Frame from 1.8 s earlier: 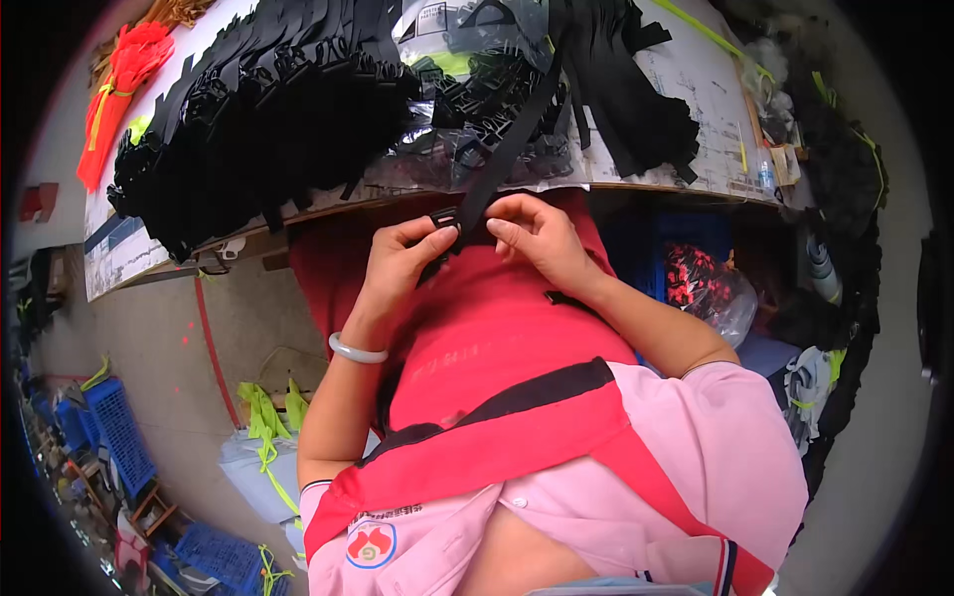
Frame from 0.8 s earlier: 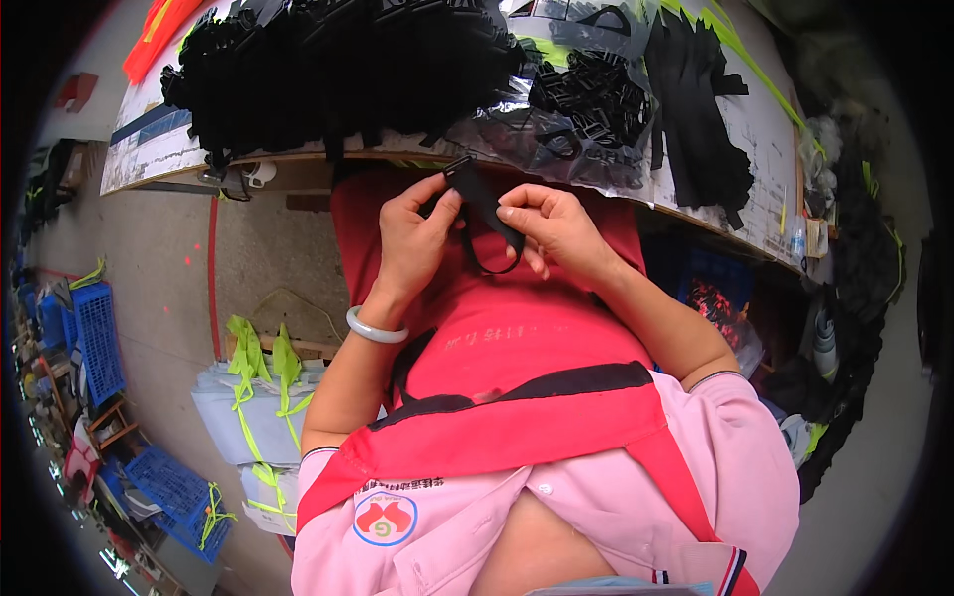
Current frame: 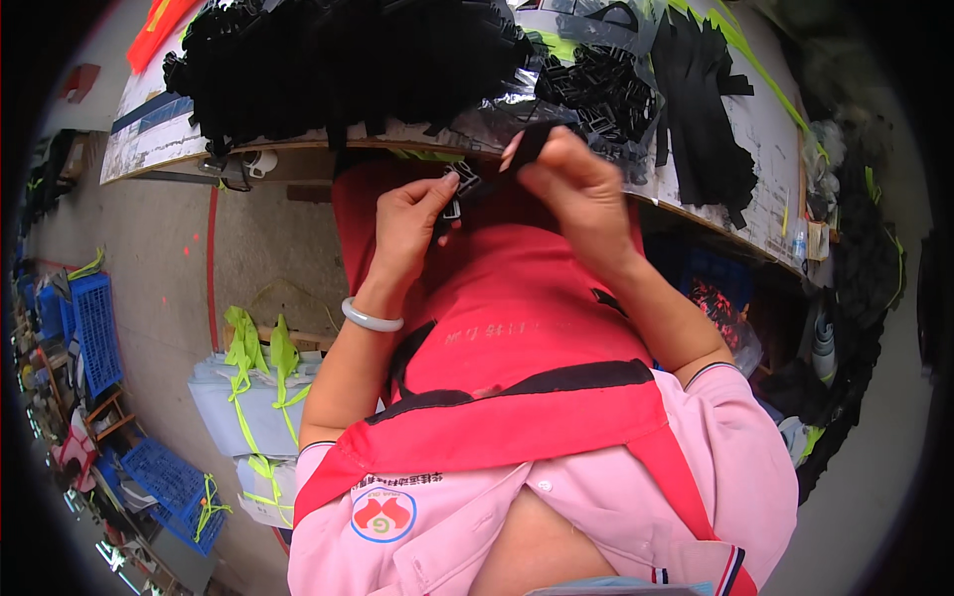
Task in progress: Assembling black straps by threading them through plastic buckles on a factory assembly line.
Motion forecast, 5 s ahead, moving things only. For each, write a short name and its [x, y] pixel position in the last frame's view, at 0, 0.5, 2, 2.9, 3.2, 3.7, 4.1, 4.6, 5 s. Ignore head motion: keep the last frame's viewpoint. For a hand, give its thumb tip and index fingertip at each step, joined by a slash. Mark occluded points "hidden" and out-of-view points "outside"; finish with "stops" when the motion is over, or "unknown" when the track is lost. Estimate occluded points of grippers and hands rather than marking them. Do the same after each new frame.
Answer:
black webbing strap: [514, 156] [522, 252] outside hidden hidden hidden hidden hidden hidden
black plastic buckle: [464, 177] [448, 181] [235, 15] hidden hidden hidden hidden hidden hidden
black webbing strap: hidden hidden hidden hidden hidden [618, 104] [594, 131] [503, 229] [488, 214]
black plastic buckle: hidden hidden hidden [465, 194] [454, 193] [530, 171] [506, 236] [460, 154] [455, 153]
left hand: [452, 177]/[463, 193] [445, 180]/[449, 181] [213, 37]/[244, 23] [450, 188]/[464, 190] [451, 187]/[474, 191] [528, 180]/[535, 198] [496, 240]/[496, 240] [451, 178]/[462, 173] [451, 177]/[454, 161]
right hand: [528, 173]/[523, 158] [497, 208]/[501, 223] unknown

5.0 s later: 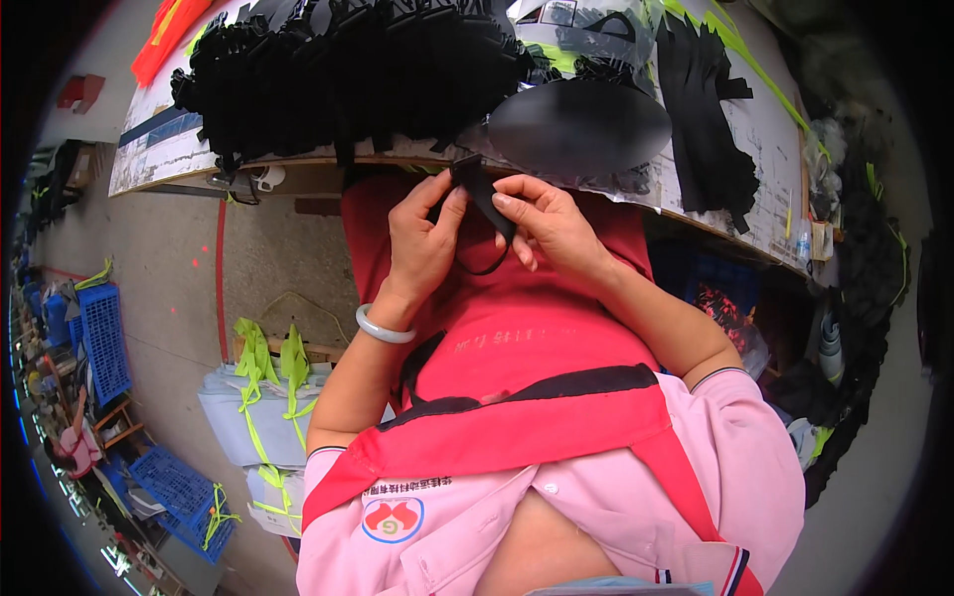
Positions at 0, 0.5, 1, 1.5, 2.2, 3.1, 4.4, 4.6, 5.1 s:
black webbing strap: [498, 226] [475, 194] [566, 271] [518, 265] [508, 261] outside hidden hidden hidden
black plastic buckle: [465, 167] [466, 197] [448, 195] [441, 181] [448, 188] [193, 59] hidden hidden hidden
black plastic buckle: hidden hidden hidden hidden hidden hidden [472, 204] [462, 210] [510, 214]
left hand: [461, 191]/[464, 175] [461, 201]/[475, 200] [445, 189]/[451, 197] [438, 190]/[435, 182] [444, 197]/[445, 186] [176, 63]/[194, 59] [473, 210]/[488, 205] [462, 212]/[477, 220] [513, 220]/[526, 224]
right hand: [502, 198]/[489, 202] [492, 205]/[482, 197] [574, 137]/[564, 141] [484, 215]/[491, 231] [471, 195]/[472, 207] outside [497, 209]/[496, 220] [629, 174]/[632, 171] [655, 173]/[645, 176]

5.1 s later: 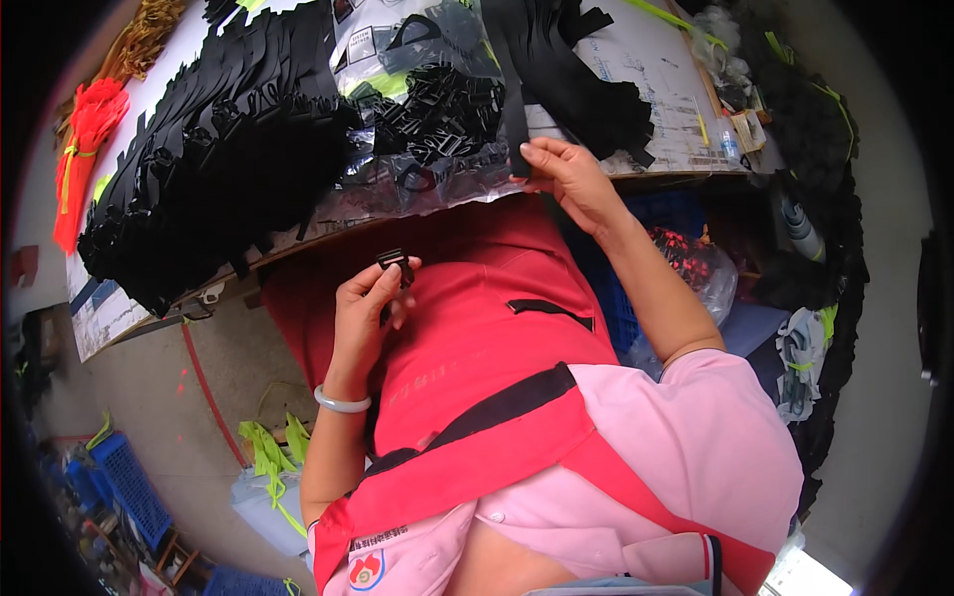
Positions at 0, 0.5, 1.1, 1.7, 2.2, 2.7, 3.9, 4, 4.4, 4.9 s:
black webbing strap: [511, 89] [448, 185] [392, 295] [375, 279] [441, 309] [404, 294] [57, 214] [70, 220] hidden hidden
black plastic buckle: [392, 262] [380, 302] [323, 252] [351, 269] [333, 265] [334, 263] [64, 275] [89, 242] hidden hidden
left hand: [395, 267]/[413, 264] [382, 310]/[379, 305] [330, 269]/[341, 261] [337, 270]/[349, 260] [321, 269]/[330, 269] [332, 273]/[333, 264] [56, 293]/[67, 276] [84, 261]/[91, 251] [120, 240]/[111, 228] [110, 237]/[107, 232]
right hand: [521, 154]/[514, 161] [462, 144]/[447, 156] [379, 272]/[383, 282] [363, 264]/[361, 261] [365, 240]/[369, 244] [352, 257]/[360, 264] unknown

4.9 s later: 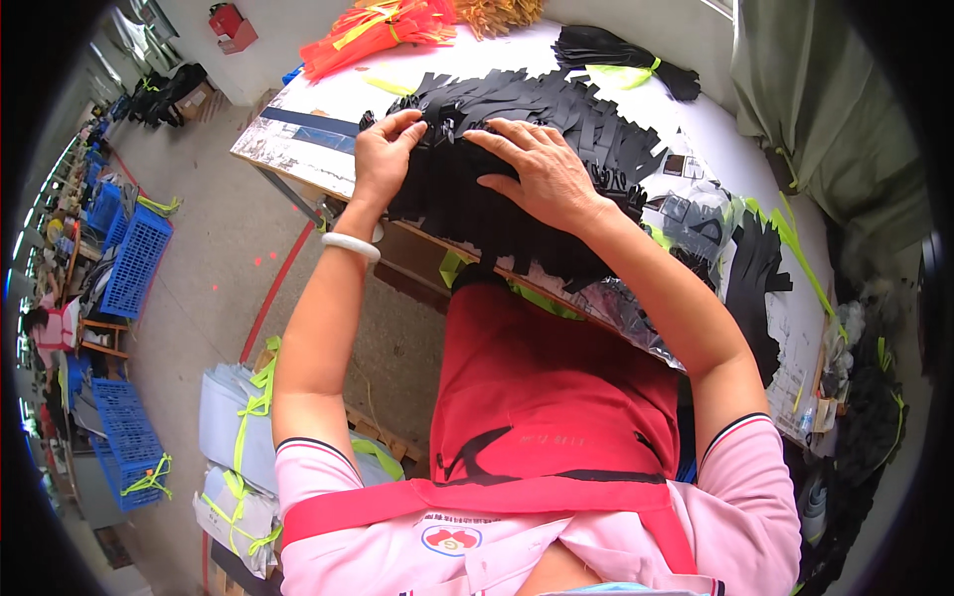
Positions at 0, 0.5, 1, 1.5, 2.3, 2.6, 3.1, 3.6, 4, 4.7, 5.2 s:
black webbing strap: hidden hidden hidden hidden [692, 311] [673, 339] [597, 350] [594, 314] [711, 336] [591, 376] [539, 187]
black plastic buckle: hidden hidden [515, 332] [568, 372] [636, 371] [563, 377] [600, 306] [597, 330] [573, 316] [577, 319] [456, 299]
left hand: [428, 123]/[422, 115] [382, 98]/[386, 100] [520, 298]/[535, 310] [570, 373]/[576, 371] [637, 373]/[641, 373] [566, 384]/[568, 375] [592, 315]/[597, 302] [586, 325]/[588, 307] [571, 312]/[571, 321] [573, 328]/[575, 318] [447, 291]/[461, 287]
right hand: [487, 178]/[475, 133] [494, 178]/[489, 141] [536, 340]/[531, 330] [718, 364]/[725, 359] [664, 365]/[653, 364] [758, 308]/[744, 305] [619, 339]/[609, 343] [616, 324]/[606, 315] [790, 306]/[788, 290] [593, 327]/[588, 341] [664, 82]/[667, 78]

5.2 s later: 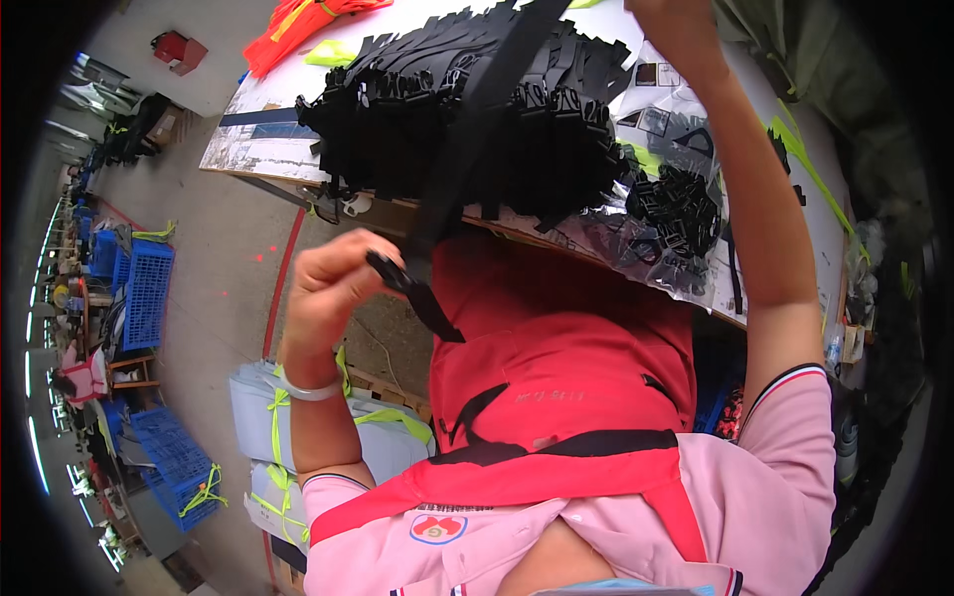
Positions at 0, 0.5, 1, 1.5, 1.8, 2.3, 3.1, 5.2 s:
black webbing strap: [474, 127] [392, 53] hidden hidden hidden hidden hidden hidden
black plastic buckle: [391, 271] [335, 90] hidden hidden hidden hidden hidden hidden
handful of black buckles: hidden hidden hidden hidden hidden [670, 191] [663, 209] [624, 305]
left hand: [378, 266]/[394, 257] [322, 85]/[325, 82] [616, 182]/[625, 175] [679, 153]/[658, 115] [692, 168]/[681, 134] [679, 211]/[669, 191] [678, 167]/[680, 196] [647, 318]/[652, 309]
right hand: outside [548, 175]/[537, 169] [639, 243]/[634, 234] [688, 261]/[684, 258] [681, 269]/[675, 267] [687, 251]/[680, 249] [682, 207]/[683, 180] [670, 294]/[658, 299]

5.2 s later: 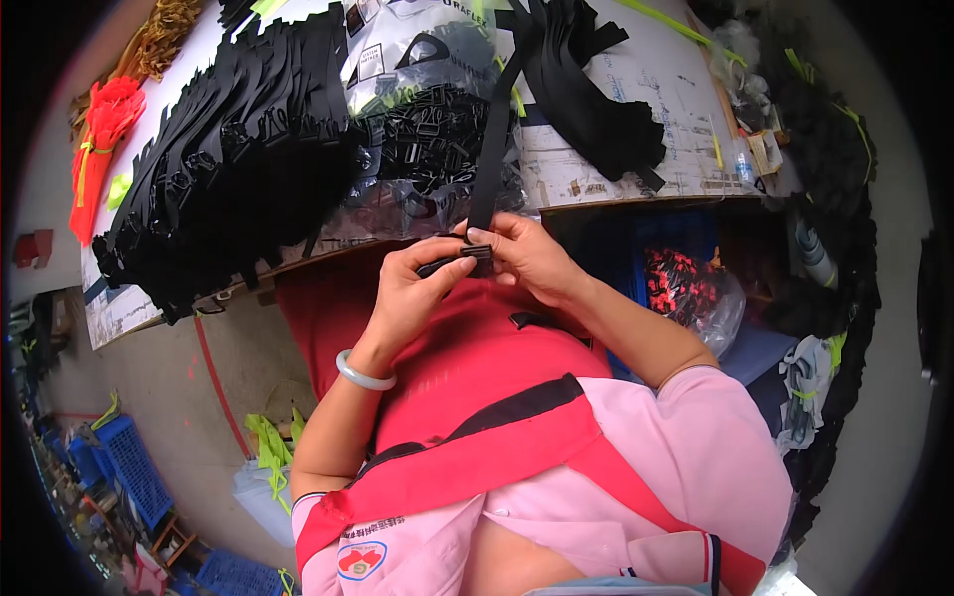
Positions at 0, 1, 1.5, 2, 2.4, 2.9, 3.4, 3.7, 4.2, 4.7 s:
black webbing strap: [493, 142] [397, 274] [388, 276] [379, 279] [361, 284] [372, 270] [433, 318] [408, 306] [233, 227] hidden
black plastic buckle: [477, 256] [364, 248] [360, 257] [364, 259] [357, 283] [356, 273] [351, 271] [345, 266] [257, 377] hidden
handful of black buckles: [432, 268] [342, 290] [340, 301] [346, 306] [358, 323] [352, 321] [345, 313] [330, 311] [236, 406] [186, 339]
left hand: [465, 266]/[469, 252] [364, 270]/[358, 254] [359, 277]/[349, 261] [362, 282]/[352, 267] [340, 276]/[357, 271] [344, 275]/[358, 280] [346, 278]/[353, 277] [350, 283]/[347, 273] [247, 377]/[252, 361] [167, 294]/[163, 269]
right hand: [477, 227]/[469, 238] [394, 256]/[393, 265] [395, 254]/[392, 257] [386, 259]/[380, 262] [376, 280]/[368, 273] [395, 269]/[384, 255] [382, 281]/[390, 287] [361, 261]/[369, 266] [244, 44]/[258, 41] [232, 183]/[224, 177]

